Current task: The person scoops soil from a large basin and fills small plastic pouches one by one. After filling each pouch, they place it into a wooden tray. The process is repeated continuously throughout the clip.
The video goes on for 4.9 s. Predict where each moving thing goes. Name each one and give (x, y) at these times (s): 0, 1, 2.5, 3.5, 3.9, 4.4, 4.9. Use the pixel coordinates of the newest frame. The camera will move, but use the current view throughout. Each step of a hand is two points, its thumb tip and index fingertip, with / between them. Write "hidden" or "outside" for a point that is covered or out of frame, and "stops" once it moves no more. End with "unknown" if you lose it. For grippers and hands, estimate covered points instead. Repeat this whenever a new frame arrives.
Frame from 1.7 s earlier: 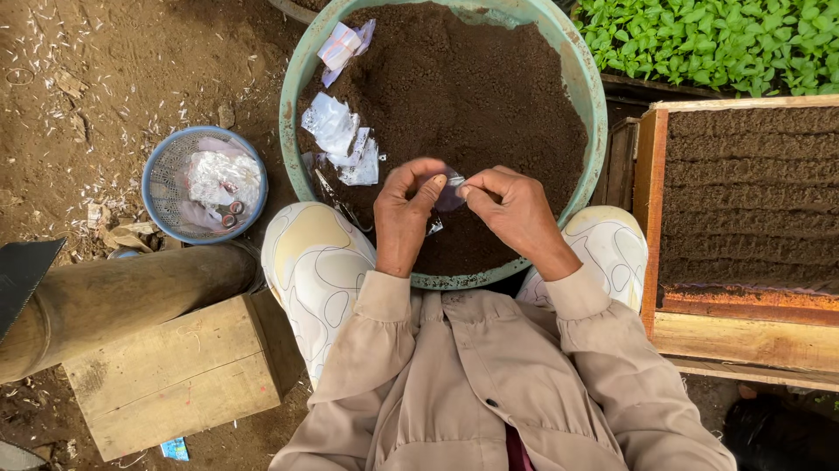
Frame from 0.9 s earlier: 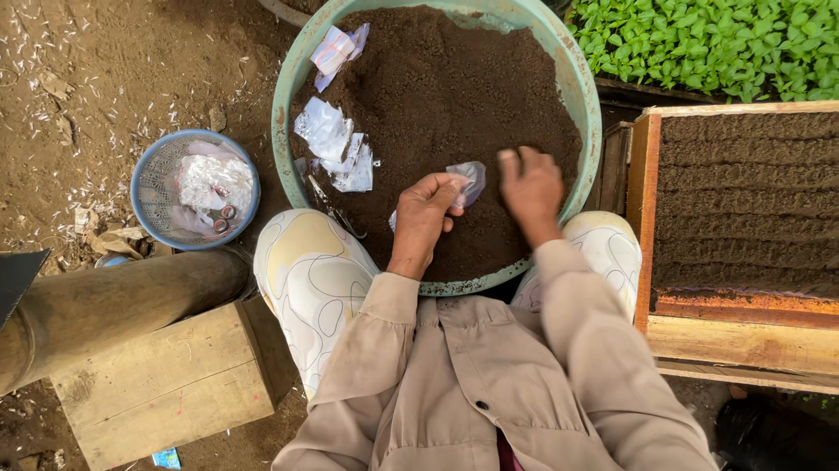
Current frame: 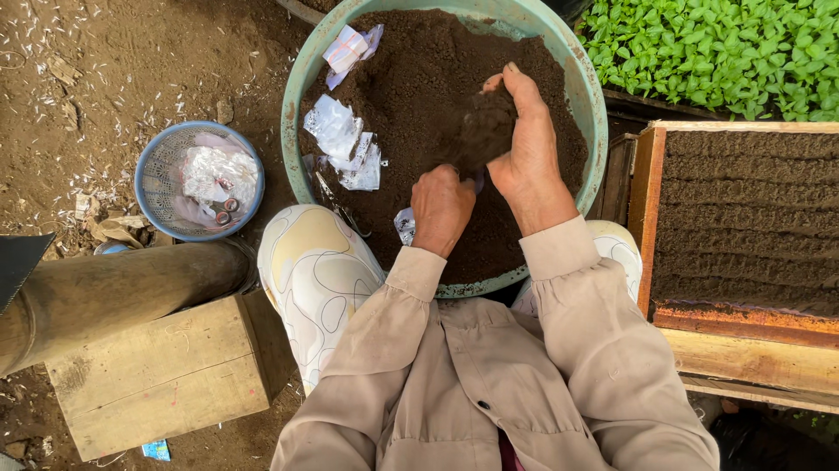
small clear plastic pouch: (475, 181) (469, 190) (453, 183) (599, 198) (676, 337) hidden hidden
small clear plastic pouch: hidden hidden hidden hidden (416, 206) (439, 202) (477, 221)
left hand: (463, 188)/(451, 199) (444, 182)/(458, 172) (433, 179)/(441, 165) (425, 200)/(420, 182) (413, 218)/(403, 209) (429, 198)/(430, 192) (467, 207)/(464, 204)
right hand: (511, 70)/(496, 89) (485, 176)/(474, 167) (475, 177)/(467, 158) (599, 198)/(601, 178) (670, 341)/(672, 332) (647, 339)/(645, 325) (661, 321)/(658, 333)

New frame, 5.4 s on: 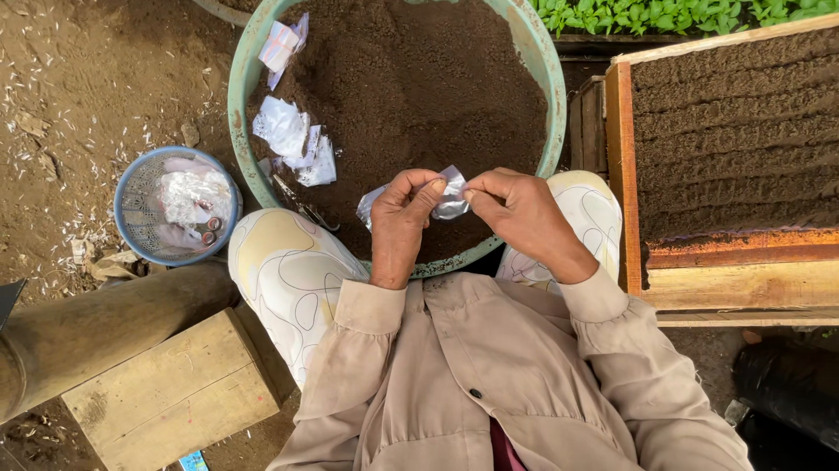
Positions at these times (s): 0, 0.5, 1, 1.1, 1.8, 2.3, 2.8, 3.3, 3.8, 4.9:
small clear plastic pouch: (450, 194) (450, 191) (430, 173) (425, 168) (424, 145) (424, 160) (406, 150) (385, 140) (377, 139) (701, 240)
left hand: (439, 179)/(439, 177) (406, 191)/(394, 177) (427, 171)/(434, 165) (420, 166)/(426, 162) (417, 138)/(413, 157) (409, 163)/(405, 168) (399, 159)/(395, 139) (359, 142)/(364, 125) (365, 140)/(373, 129) (413, 206)/(397, 182)
right hand: (472, 191)/(457, 189) (444, 189)/(470, 198) (433, 170)/(440, 166) (466, 116)/(465, 117) (446, 38)/(439, 59) (397, 37)/(397, 60) (421, 152)/(414, 137) (403, 132)/(384, 102) (387, 123)/(368, 106) (697, 243)/(702, 228)

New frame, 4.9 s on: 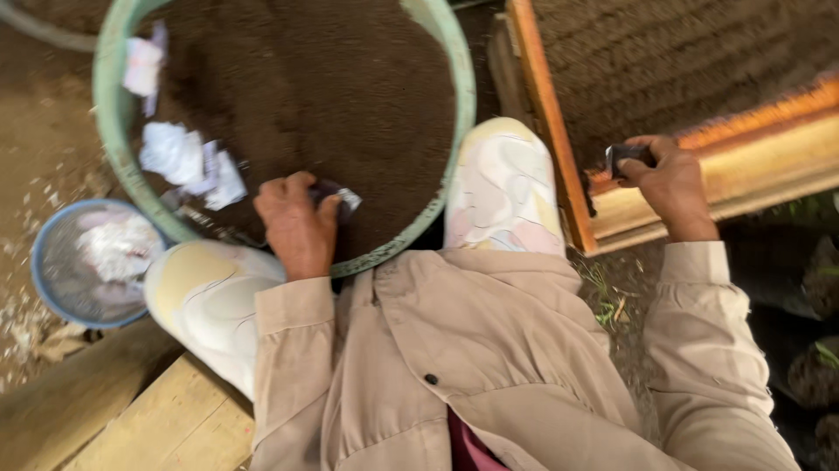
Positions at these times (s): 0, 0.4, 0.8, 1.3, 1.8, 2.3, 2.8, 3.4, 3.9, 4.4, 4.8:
small clear plastic pouch: (338, 199) (341, 198) (338, 190) (352, 182) (348, 172) (306, 155) (304, 152) (296, 138) (304, 144) (312, 150) (296, 148)
left hand: (336, 201)/(310, 181) (320, 189)/(317, 191) (321, 186)/(317, 189) (340, 184)/(334, 173) (344, 168)/(339, 158) (317, 165)/(303, 157) (307, 149)/(314, 140) (288, 136)/(291, 133) (309, 138)/(305, 163) (292, 145)/(276, 131) (263, 155)/(270, 137)
right hand: (624, 162)/(625, 146) (598, 230)/(600, 219) (597, 238)/(593, 223) (588, 245)/(591, 231) (380, 167)/(358, 140) (325, 145)/(342, 157) (302, 150)/(308, 155) (330, 83)/(345, 80) outside/(232, 11) (245, 89)/(239, 97) (308, 132)/(295, 123)

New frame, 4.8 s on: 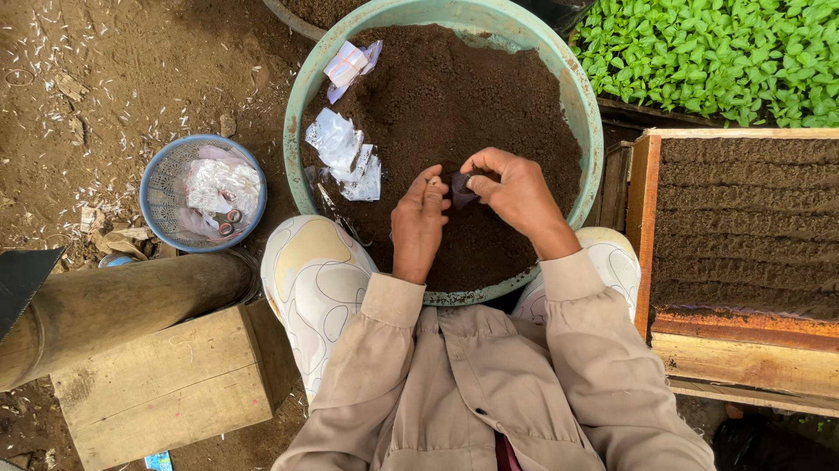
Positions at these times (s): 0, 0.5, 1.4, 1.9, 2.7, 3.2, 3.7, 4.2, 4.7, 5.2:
small clear plastic pouch: (463, 190) (437, 175) (474, 187) (719, 328) hidden hidden hidden hidden hidden hidden
small clear plastic pouch: hidden hidden (409, 237) (420, 225) (462, 228) (494, 231) (475, 217) (463, 193) (447, 169) (447, 169)
left hand: (433, 183)/(439, 170) (420, 173)/(423, 157) (463, 199)/(466, 184) (412, 236)/(401, 222) (441, 213)/(442, 205) (479, 212)/(474, 213) (447, 215)/(432, 206) (453, 197)/(459, 192) (441, 169)/(440, 168) (447, 172)/(437, 187)
right hand: (473, 181)/(466, 169) (466, 183)/(458, 165) (460, 195)/(465, 177) (716, 324)/(727, 314) (652, 310)/(656, 306) (545, 218)/(534, 203) (482, 220)/(488, 226) (493, 166)/(491, 166) (484, 127)/(485, 129) (476, 57)/(469, 60)

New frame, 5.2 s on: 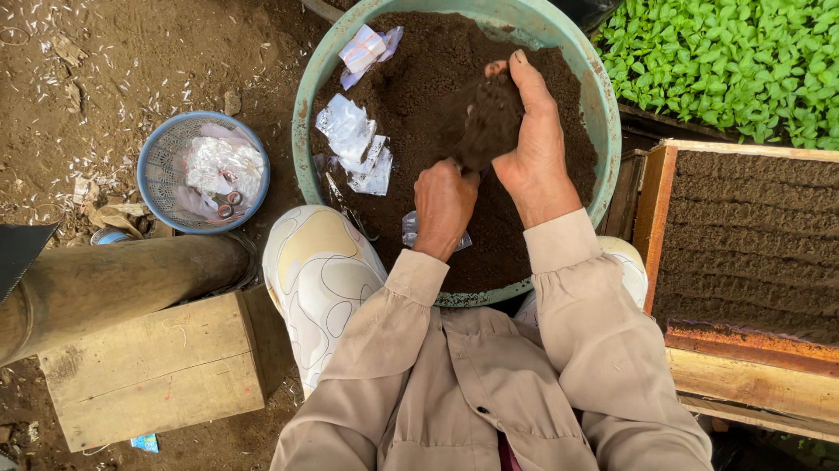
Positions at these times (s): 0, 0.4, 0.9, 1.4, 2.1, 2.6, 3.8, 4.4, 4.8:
small clear plastic pouch: (472, 173) (470, 184) (460, 180) (436, 163) (456, 175) (645, 237) hidden hidden hidden
small clear plastic pouch: (459, 239) (459, 239) (459, 239) (459, 239) (459, 239) (453, 238) (504, 239) (510, 220) (495, 207)
left hand: (469, 174)/(457, 189) (453, 178)/(452, 171) (437, 167)/(447, 156) (422, 159)/(422, 145) (449, 172)/(450, 159) (442, 220)/(432, 199) (504, 232)/(505, 224) (498, 216)/(490, 196) (487, 203)/(495, 202)
right hand: (518, 60)/(509, 61) (462, 114)/(447, 126) (476, 164)/(464, 158) (465, 165)/(460, 148) (475, 153)/(475, 133) (631, 229)/(637, 208) (677, 333)/(677, 336) (528, 225)/(529, 235) (486, 226)/(502, 228)

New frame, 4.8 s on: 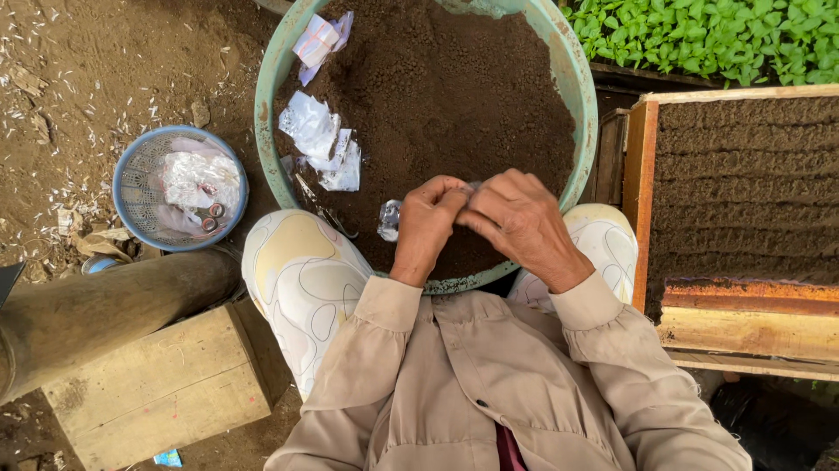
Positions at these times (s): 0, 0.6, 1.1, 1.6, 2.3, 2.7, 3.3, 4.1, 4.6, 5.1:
small clear plastic pouch: (471, 191) (444, 160) (448, 165) (444, 169) (444, 171) (427, 168) (412, 160) (473, 179) (725, 307) hidden
small clear plastic pouch: (389, 220) (389, 220) (389, 220) (389, 220) (389, 220) (389, 220) (389, 220) (389, 220) (407, 221) (419, 207)
left hand: (461, 188)/(469, 186) (437, 161)/(438, 159) (442, 150)/(431, 165) (430, 171)/(421, 166) (429, 164)/(433, 148) (411, 160)/(420, 145) (401, 156)/(407, 141) (459, 188)/(459, 171) (405, 217)/(393, 206) (410, 203)/(400, 200)
right hand: (459, 213)/(476, 213) (460, 132)/(485, 127) (453, 36)/(440, 39) (424, 93)/(420, 106) (460, 147)/(449, 145) (448, 139)/(431, 132) (438, 153)/(423, 131) (461, 171)/(466, 155) (722, 313)/(727, 300) (643, 341)/(650, 327)

